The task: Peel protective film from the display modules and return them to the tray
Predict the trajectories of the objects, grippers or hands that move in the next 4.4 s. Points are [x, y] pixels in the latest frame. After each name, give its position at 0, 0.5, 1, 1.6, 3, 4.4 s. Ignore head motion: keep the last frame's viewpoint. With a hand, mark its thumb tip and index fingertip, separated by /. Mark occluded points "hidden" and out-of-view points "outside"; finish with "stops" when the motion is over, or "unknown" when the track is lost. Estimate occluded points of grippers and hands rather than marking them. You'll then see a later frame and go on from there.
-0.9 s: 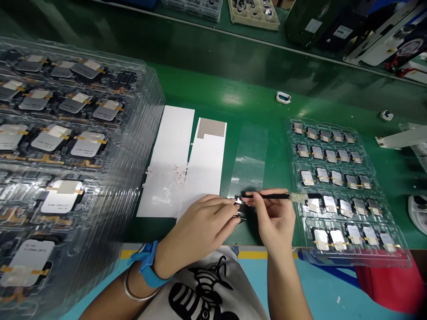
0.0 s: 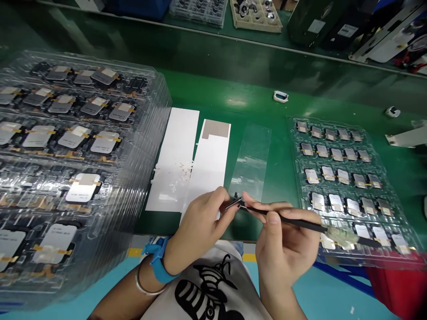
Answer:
black tweezers: [300, 223] [302, 235] [298, 229] [297, 227] [294, 228] [295, 237]
left hand: [233, 204]/[229, 211] [236, 207]/[247, 180] [233, 205]/[244, 177] [235, 204]/[245, 175] [235, 203]/[245, 175] [229, 206]/[245, 179]
right hand: [271, 213]/[285, 216] [263, 216]/[278, 221] [260, 211]/[273, 216] [261, 211]/[276, 214] [259, 211]/[275, 216] [255, 219]/[269, 224]

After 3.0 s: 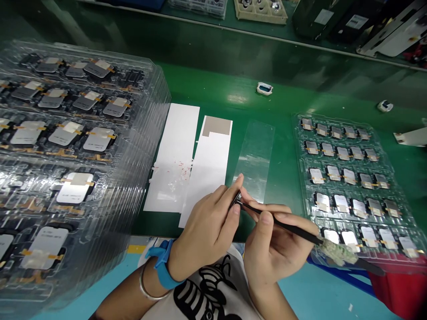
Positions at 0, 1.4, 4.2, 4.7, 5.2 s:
black tweezers: [302, 233] [303, 244] [282, 194] [281, 195] [285, 196]
left hand: [237, 204]/[247, 175] [231, 207]/[248, 179] [240, 218]/[238, 220] [235, 217]/[241, 214] [235, 216]/[241, 215]
right hand: [263, 213]/[280, 219] [258, 222]/[274, 229] [259, 195]/[266, 193] [257, 194]/[262, 193] [262, 191]/[268, 193]

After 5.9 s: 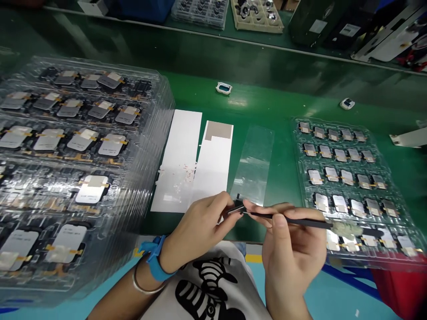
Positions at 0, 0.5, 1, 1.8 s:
black tweezers: [307, 223] [317, 248] [312, 246] [303, 235]
left hand: [237, 212]/[228, 219] [233, 212]/[249, 190] [235, 213]/[247, 185] [234, 209]/[245, 182]
right hand: [277, 214]/[288, 215] [266, 226]/[284, 232] [260, 223]/[278, 229] [261, 219]/[275, 222]

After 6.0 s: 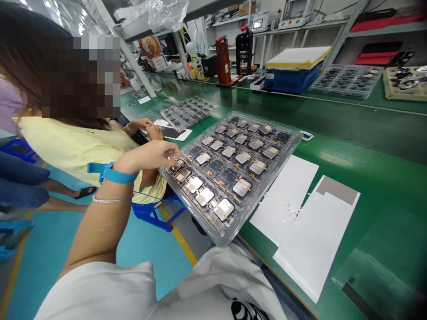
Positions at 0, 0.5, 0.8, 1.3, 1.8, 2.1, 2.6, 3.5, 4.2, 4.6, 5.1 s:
display module with orange tab: [176, 164] [171, 167] [218, 205] outside [363, 310] [361, 308] [363, 284] [349, 274] [355, 271] [353, 270] [351, 269]

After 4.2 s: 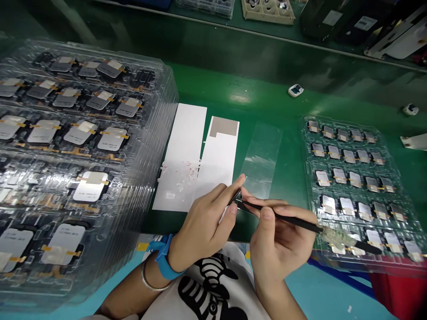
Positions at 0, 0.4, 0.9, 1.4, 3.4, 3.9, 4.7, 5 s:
black tweezers: [300, 223] [301, 221] [302, 227] [301, 230] hidden [300, 192] [285, 196] [286, 196]
display module with orange tab: [235, 197] [234, 197] [234, 196] [233, 197] [10, 178] stops
display module with orange tab: hidden hidden hidden hidden outside [98, 196] [246, 216] [246, 216]
left hand: [234, 205]/[249, 175] [234, 202]/[248, 175] [233, 202]/[246, 176] [232, 204]/[245, 176] outside outside [244, 226]/[249, 222] [243, 225]/[250, 220]

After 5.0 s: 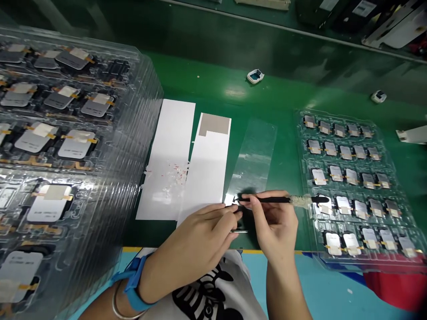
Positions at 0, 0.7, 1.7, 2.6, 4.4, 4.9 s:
black tweezers: [280, 200] [289, 213] [312, 254] [303, 264] hidden hidden
display module with orange tab: [239, 222] [232, 210] [226, 209] [224, 211] outside outside
left hand: [235, 232]/[243, 227] [229, 217]/[221, 224] [228, 218]/[240, 186] [224, 222]/[239, 190] outside outside
right hand: [253, 199]/[256, 199] [278, 210]/[280, 212] [256, 229]/[276, 237] [247, 235]/[267, 247] unknown

